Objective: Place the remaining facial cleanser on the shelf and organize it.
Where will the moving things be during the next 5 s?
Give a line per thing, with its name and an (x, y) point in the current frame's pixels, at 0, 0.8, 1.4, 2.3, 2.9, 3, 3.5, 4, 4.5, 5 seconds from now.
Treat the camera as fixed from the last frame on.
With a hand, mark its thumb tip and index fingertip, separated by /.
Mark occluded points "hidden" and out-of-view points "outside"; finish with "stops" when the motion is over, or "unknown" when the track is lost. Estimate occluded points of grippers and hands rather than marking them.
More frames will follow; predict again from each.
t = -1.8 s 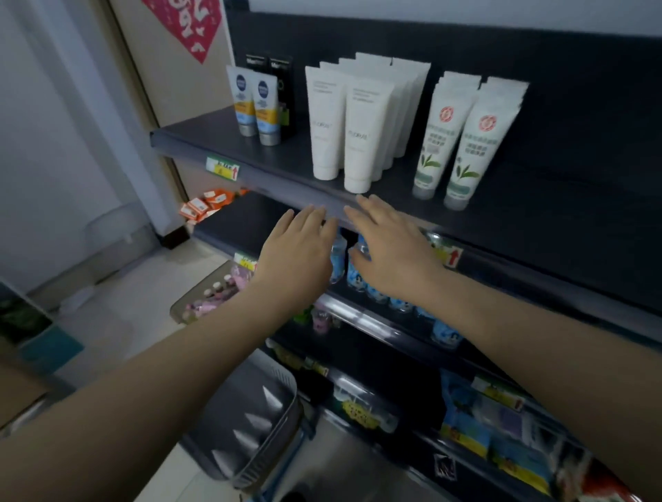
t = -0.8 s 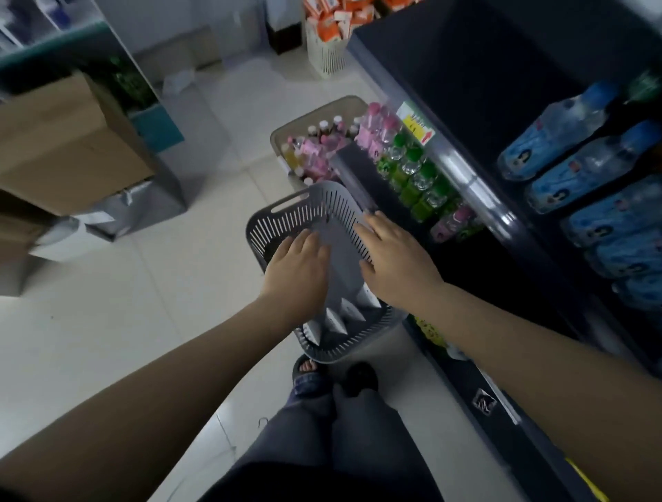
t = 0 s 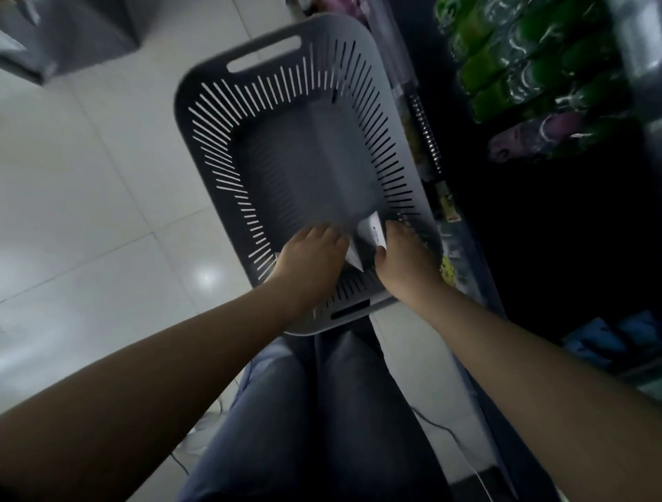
white cleanser tube with blue logo: (373, 230) (369, 227) (361, 216) (501, 203) hidden hidden hidden hidden hidden hidden
white cleanser tube with blue logo: (353, 256) (357, 253) (349, 236) (376, 214) hidden hidden hidden hidden hidden hidden
left hand: (333, 255)/(345, 234) (336, 247)/(347, 242) (330, 225)/(338, 221) (354, 147)/(363, 149) unknown
right hand: (382, 243)/(385, 233) (385, 233)/(381, 241) (385, 219)/(377, 228) (586, 188)/(566, 215) unknown

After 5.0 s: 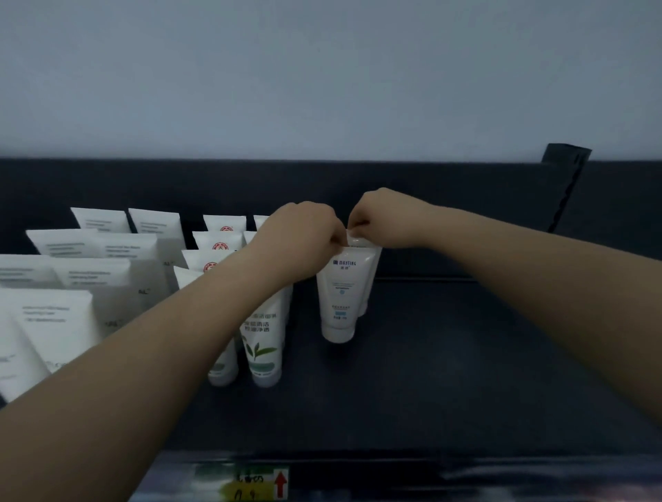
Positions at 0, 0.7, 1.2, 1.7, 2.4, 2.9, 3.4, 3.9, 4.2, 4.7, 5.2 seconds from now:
white cleanser tube with blue logo: (368, 277) (358, 277) (357, 278) (356, 275) (355, 267) stops
white cleanser tube with blue logo: (343, 294) (337, 285) stops
left hand: (340, 234)/(348, 238) (331, 237)/(342, 243) (324, 235)/(338, 240) (317, 245)/(329, 244) (321, 228)/(330, 227) (255, 223)/(259, 214) outside unknown
right hand: (352, 226)/(350, 239) (339, 229)/(346, 243) (338, 230)/(345, 244) (336, 229)/(337, 243) (347, 213)/(334, 221) (275, 205)/(256, 214) outside outside outside outside outside

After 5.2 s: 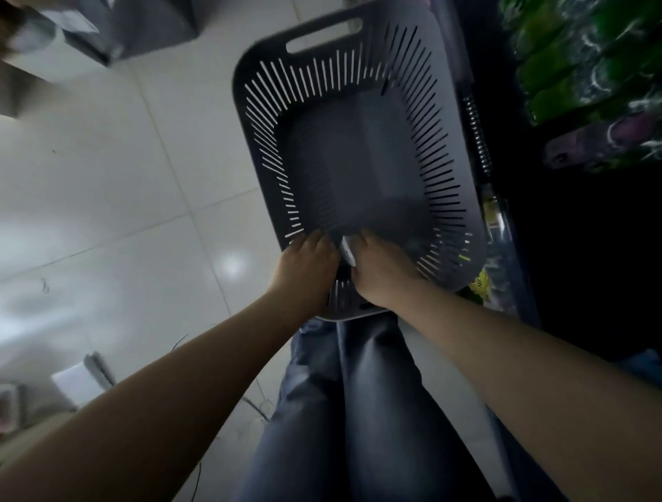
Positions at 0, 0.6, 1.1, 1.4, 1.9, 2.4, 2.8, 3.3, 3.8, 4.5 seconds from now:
white cleanser tube with blue logo: (348, 250) (347, 248) (355, 242) (362, 235) (380, 225) (436, 259) hidden hidden hidden hidden
white cleanser tube with blue logo: hidden hidden (338, 249) (347, 260) (347, 248) (347, 269) outside hidden hidden hidden
left hand: (327, 280)/(333, 262) (331, 254)/(335, 245) (328, 261)/(334, 249) (330, 258)/(335, 263) (326, 239)/(338, 231) (307, 220)/(333, 210) (562, 369)/(650, 310) unknown
right hand: (355, 262)/(351, 237) (369, 254)/(358, 236) (384, 244)/(370, 236) (390, 239)/(376, 232) (405, 220)/(401, 233) (477, 225)/(472, 253) unknown

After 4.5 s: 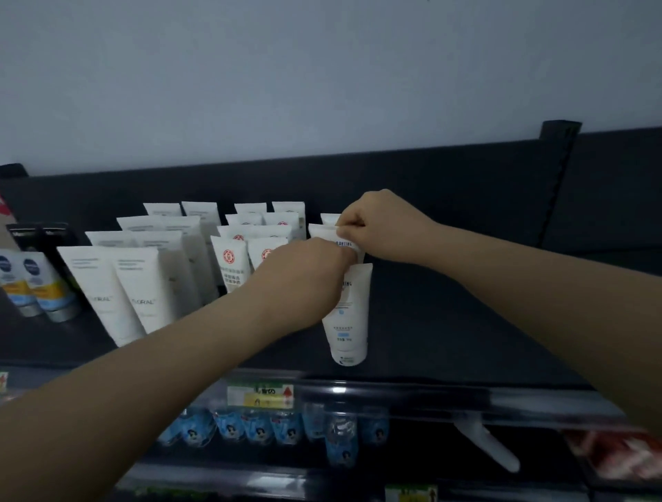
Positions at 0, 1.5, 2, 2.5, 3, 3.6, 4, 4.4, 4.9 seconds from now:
white cleanser tube with blue logo: (336, 238) (352, 252) (334, 249) stops
white cleanser tube with blue logo: (349, 315) (339, 297) stops
left hand: (328, 269)/(346, 264) (341, 250)/(346, 256) (330, 217)/(331, 227) (326, 190)/(332, 188) (334, 214)/(336, 212) (332, 212)/(333, 214) (328, 199)/(336, 194) (331, 218)/(325, 215) (322, 230)/(320, 229)
right hand: (340, 228)/(342, 249) (336, 241)/(330, 248) (344, 206)/(341, 213) (361, 194)/(356, 194) (353, 218)/(350, 215) (354, 214)/(351, 212) (356, 191)/(353, 191) (344, 214)/(347, 219) (344, 230)/(342, 229)

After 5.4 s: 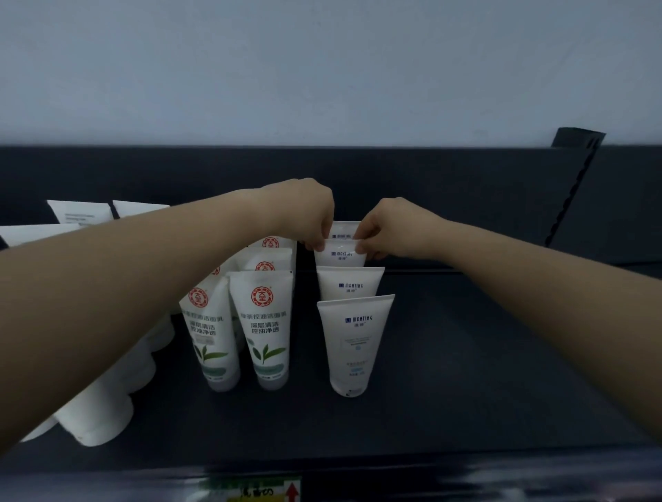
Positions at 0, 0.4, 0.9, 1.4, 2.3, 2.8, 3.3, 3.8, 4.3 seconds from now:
left hand: (327, 245)/(323, 241) (327, 244)/(325, 240) (322, 229)/(320, 224) (334, 230)/(330, 232) (332, 271)/(324, 269) (330, 269)/(324, 264) (323, 221)/(336, 228) (340, 272)/(347, 271) (334, 309)/(337, 304)
right hand: (357, 246)/(352, 243) (357, 246)/(353, 243) (371, 236)/(367, 235) (370, 232)/(371, 235) (367, 271)/(364, 270) (369, 268)/(366, 265) (383, 234)/(372, 229) (370, 272)/(366, 274) (371, 304)/(361, 299)

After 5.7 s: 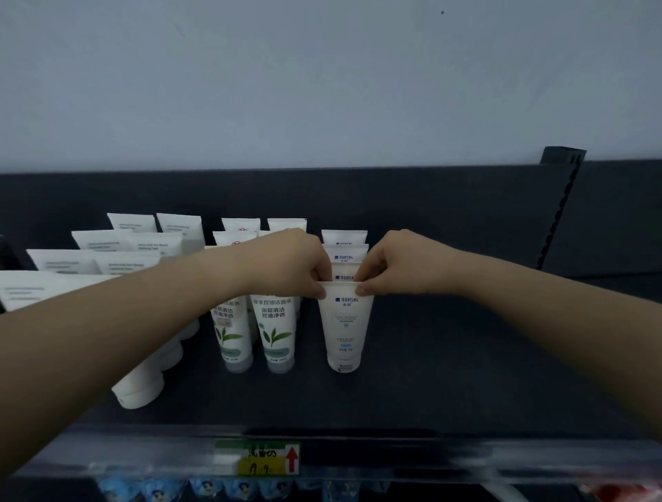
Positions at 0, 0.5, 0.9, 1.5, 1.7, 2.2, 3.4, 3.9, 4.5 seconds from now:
green tea cleanser tube with red logo: (241, 225) (241, 225) (241, 225) (241, 225) (241, 225) (243, 227) (238, 225) (220, 219) (220, 219)
green tea cleanser tube with red logo: (288, 224) (288, 224) (288, 224) (288, 224) (288, 224) (285, 227) (280, 225) (256, 220) (256, 220)
left hand: (329, 291)/(329, 284) (316, 219)/(326, 222) (260, 195)/(271, 193) (247, 213)/(257, 207) (247, 219)/(254, 215) (252, 221)/(255, 220) (251, 223)/(256, 220) (238, 217)/(244, 220) (235, 239)/(245, 237)
right hand: (354, 289)/(350, 286) (344, 229)/(343, 239) (314, 197)/(308, 204) (281, 210)/(276, 205) (281, 215)/(278, 211) (287, 222)/(285, 221) (287, 222)/(282, 218) (270, 216)/(271, 217) (284, 236)/(281, 232)

